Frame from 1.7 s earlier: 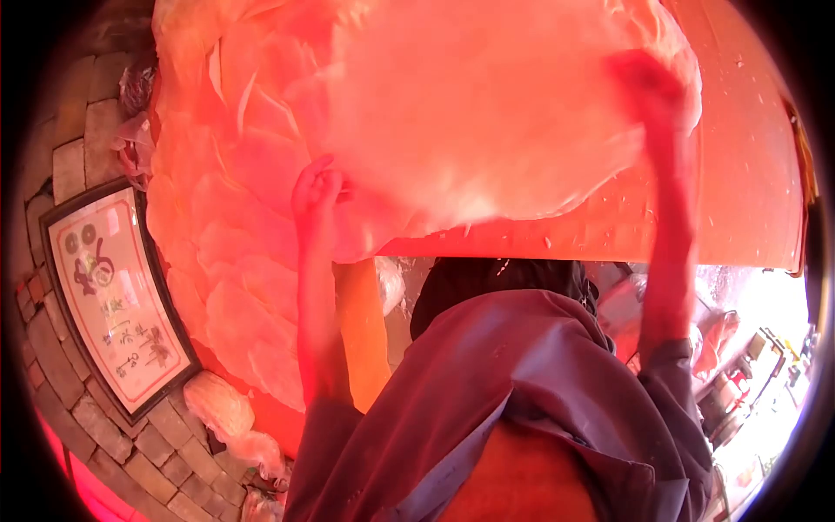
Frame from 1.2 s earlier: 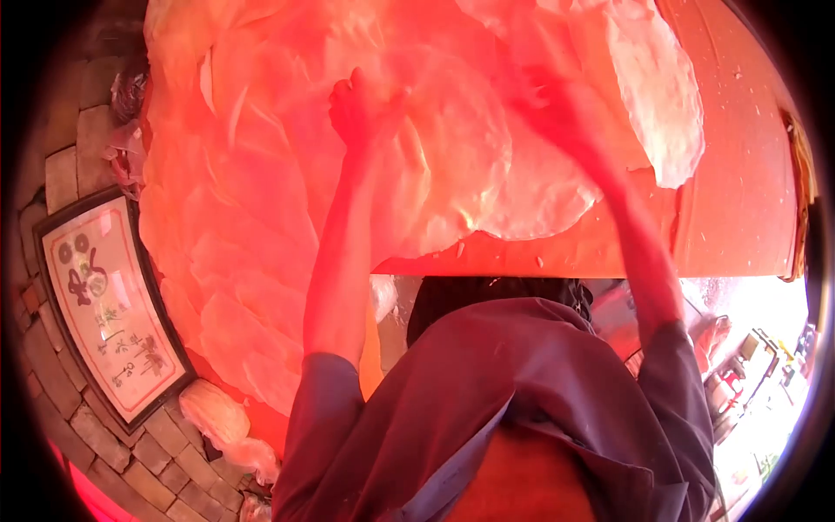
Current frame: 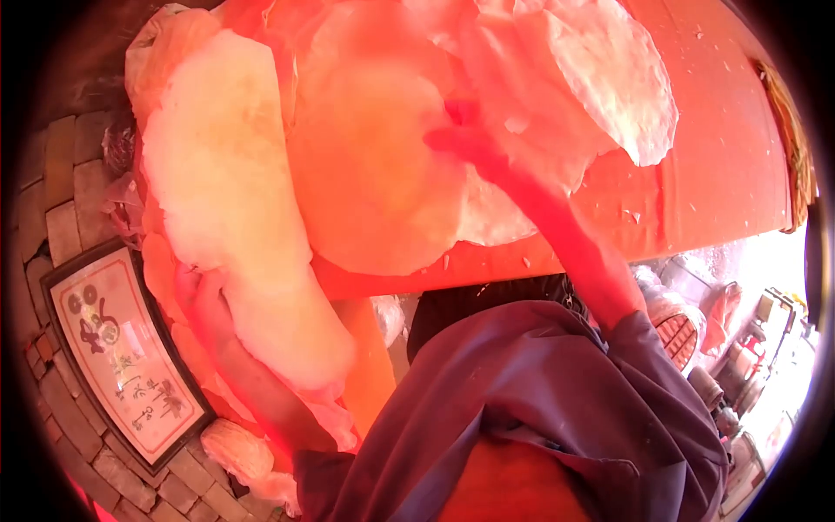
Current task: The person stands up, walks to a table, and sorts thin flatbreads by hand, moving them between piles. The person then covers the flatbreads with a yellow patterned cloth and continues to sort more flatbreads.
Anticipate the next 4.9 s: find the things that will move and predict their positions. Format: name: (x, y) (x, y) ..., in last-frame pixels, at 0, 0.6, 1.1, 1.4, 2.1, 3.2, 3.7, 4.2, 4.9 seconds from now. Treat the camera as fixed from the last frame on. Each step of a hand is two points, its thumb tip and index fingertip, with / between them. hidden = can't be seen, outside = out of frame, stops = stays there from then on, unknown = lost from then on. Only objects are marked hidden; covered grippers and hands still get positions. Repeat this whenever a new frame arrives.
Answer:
thin round flatbread: (241, 209) (391, 184) (390, 244) (348, 260) (518, 61) hidden hidden hidden hidden
thin round flatbread: (372, 170) (564, 45) (543, 78) outside (611, 81) hidden hidden hidden hidden
thin round flatbread: hidden hidden hidden (414, 83) (428, 117) (351, 116) (593, 46) (593, 46) hidden
thin round flatbread: hidden (521, 178) (521, 178) (521, 178) (521, 178) (521, 178) (499, 131) (511, 58) (596, 73)
thin round flatbread: hidden hidden hidden hidden hidden hidden (374, 55) (376, 53) (375, 16)
left hand: (212, 271)/(201, 233) (409, 254)/(430, 216) (444, 272)/(448, 235) (340, 249)/(317, 189) (424, 145)/(403, 112) outside (375, 102)/(369, 102) (329, 103)/(337, 104) outside
right hand: (449, 127)/(442, 114) (546, 101)/(548, 73) outside unknown

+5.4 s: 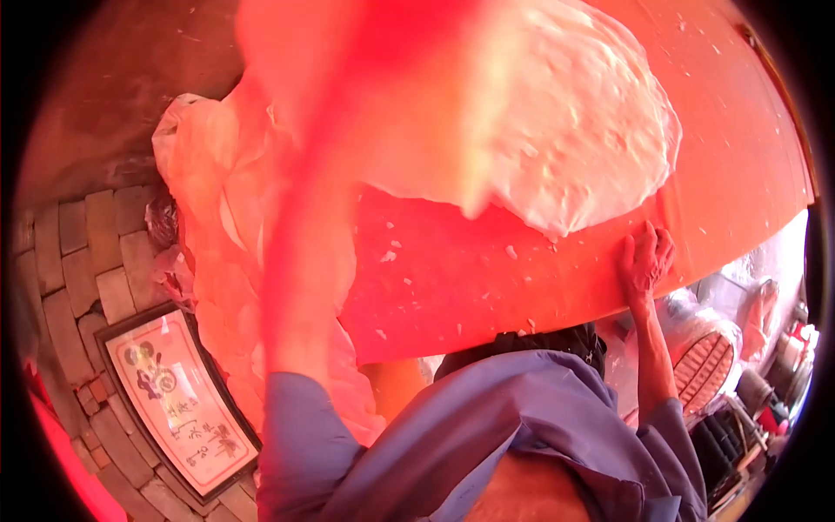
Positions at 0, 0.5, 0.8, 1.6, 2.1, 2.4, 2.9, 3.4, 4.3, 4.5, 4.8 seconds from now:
thin round flatbread: (391, 91) (535, 145) (535, 145) hidden hidden hidden hidden hidden hidden hidden hidden
thin round flatbread: hidden (325, 37) (325, 27) (557, 85) (568, 107) (568, 107) (568, 107) hidden hidden hidden hidden
thin round flatbread: hidden hidden hidden (273, 113) (278, 125) (274, 131) (219, 159) (291, 115) (516, 69) stops
thin round flatbread: hidden hidden hidden (311, 79) (325, 89) (346, 90) (433, 1) (571, 97) (630, 146) stops
thin round flatbread: hidden hidden hidden hidden hidden hidden (298, 77) (324, 60) (350, 45) (342, 36) outside
left hand: (503, 6)/(500, 11) (349, 74)/(346, 62) (310, 62)/(308, 61) (378, 94)/(380, 93) (320, 159)/(316, 144) (281, 151)/(280, 143) (171, 179)/(162, 159) unknown
right hand: (632, 239)/(649, 223) (633, 237)/(649, 218) (633, 236)/(649, 217) (651, 162)/(649, 155) (344, 117)/(351, 122) (336, 114)/(346, 118) outside (546, 129)/(552, 109) (547, 139)/(549, 115) (545, 134)/(548, 110) (546, 132)/(547, 106)

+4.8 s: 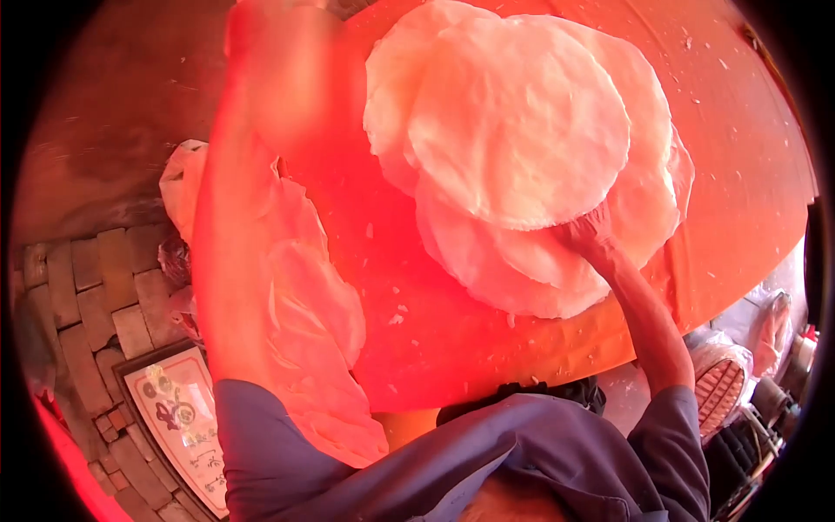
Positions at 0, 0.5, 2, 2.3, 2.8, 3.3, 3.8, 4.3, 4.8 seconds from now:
thin round flatbread: (294, 72) (512, 149) (401, 314) hidden hidden hidden hidden hidden hidden
thin round flatbread: hidden hidden (303, 394) (325, 354) (508, 193) stops
thin round flatbread: hidden hidden hidden hidden hidden (318, 433) (325, 456) (330, 437) (331, 430)
thin round flatbread: hidden hidden hidden hidden hidden (367, 488) (367, 488) (357, 476) (356, 471)
left hand: (313, 1)/outside (501, 243)/(504, 219) (296, 411)/(285, 396) (261, 417)/(224, 385) (437, 329)/(429, 313) (363, 457)/(356, 454) (358, 467)/(343, 470) (342, 469)/(330, 465) (343, 449)/(329, 447)
right hand: (548, 200)/(549, 171) (554, 225)/(552, 207) (445, 312)/(477, 290) (564, 295)/(568, 278) (506, 393)/(498, 378) (353, 421)/(356, 410) (331, 445)/(337, 439) (319, 415)/(320, 406) (321, 407)/(329, 402)

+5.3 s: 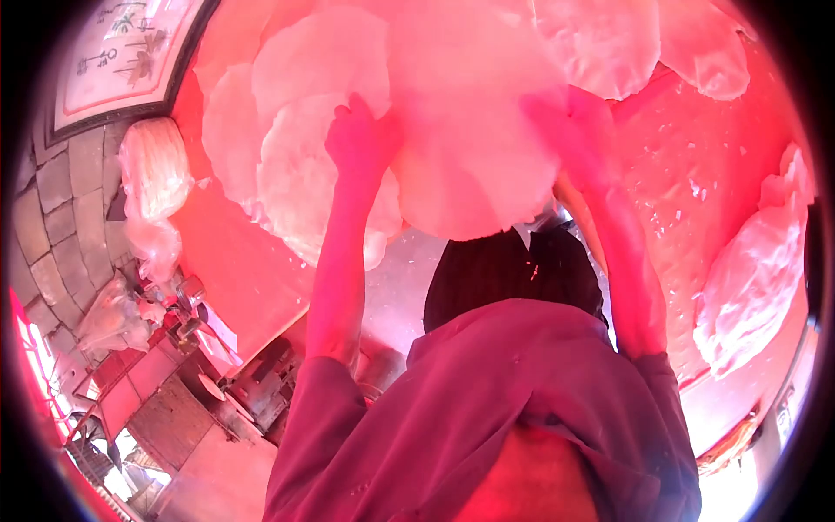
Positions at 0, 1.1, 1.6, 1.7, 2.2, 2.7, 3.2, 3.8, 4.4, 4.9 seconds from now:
thin round flatbread: (476, 124) hidden (767, 303) (767, 305) hidden hidden hidden hidden hidden hidden
thin round flatbread: (326, 170) (315, 167) (665, 103) (747, 156) (788, 250) (750, 207) stops
thin round flatbread: hidden hidden hidden hidden hidden hidden hidden (789, 172) (784, 220) (773, 269)
left hand: (390, 115)/(363, 107) (332, 120)/(319, 93) (747, 141)/(718, 49) unknown

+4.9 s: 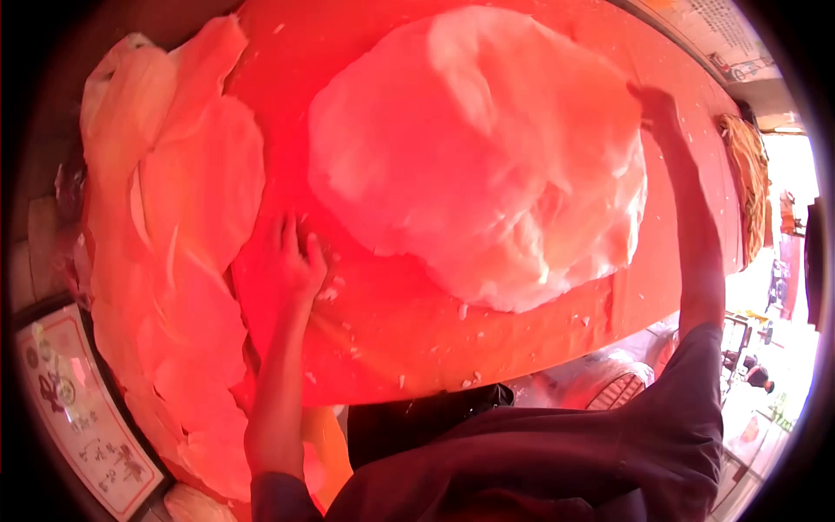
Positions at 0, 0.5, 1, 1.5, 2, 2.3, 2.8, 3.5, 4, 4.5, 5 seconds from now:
thin round flatbread: (535, 104) (390, 228) (390, 228) (390, 228) (390, 228) (390, 228) (390, 228) hidden hidden hidden hidden
thin round flatbread: hidden (227, 468) (230, 466) (195, 452) (200, 426) (188, 408) (189, 396) (603, 282) (638, 390) hidden hidden
thin round flatbread: hidden (201, 494) (205, 490) (207, 492) (221, 479) (223, 474) (224, 469) (233, 451) (356, 158) (473, 156) (473, 156)
left hand: (308, 235)/(291, 212) (260, 404)/(237, 389) (237, 468)/(224, 470) (226, 481)/(226, 481) (247, 460)/(233, 458) (247, 465)/(231, 459) (230, 463)/(226, 457) (209, 465)/(186, 439) (136, 385)/(118, 335) (234, 368)/(221, 357) (182, 424)/(167, 422)
right hand: (628, 81)/(634, 93) (325, 372)/(321, 362) (257, 432)/(263, 424) (181, 390)/(188, 386) (184, 366)/(188, 356) (169, 346)/(172, 333) (173, 322)/(173, 313) (572, 254)/(566, 232) (451, 354)/(471, 319) (433, 360)/(433, 333) (316, 396)/(301, 372)

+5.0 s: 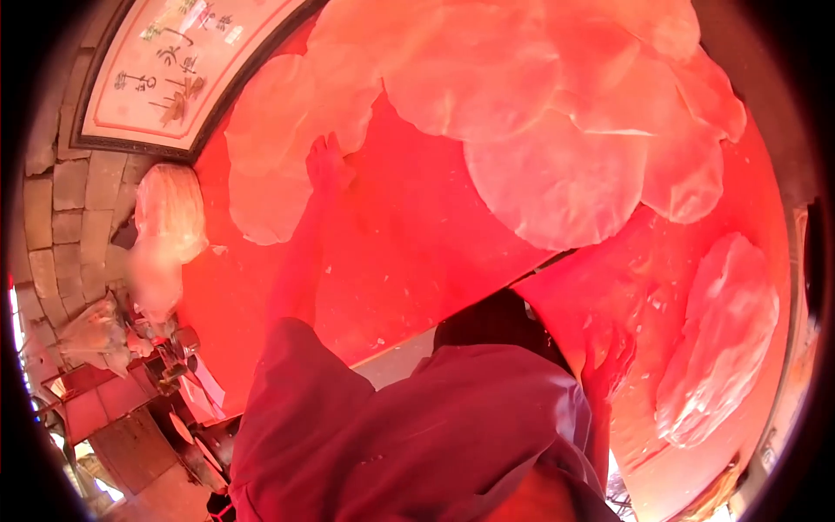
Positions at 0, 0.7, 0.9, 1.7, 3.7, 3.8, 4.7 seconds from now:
thin round flatbread: (333, 104) (337, 105) (398, 139) (429, 159) hidden hidden (740, 344)
left hand: (345, 158)/(333, 134) (333, 155)/(326, 143) (421, 205)/(418, 184) (417, 203)/(409, 187) unknown
right hand: (595, 343)/(621, 325) (595, 301)/(604, 290) (525, 235)/(515, 229) (487, 227)/(483, 228) unknown

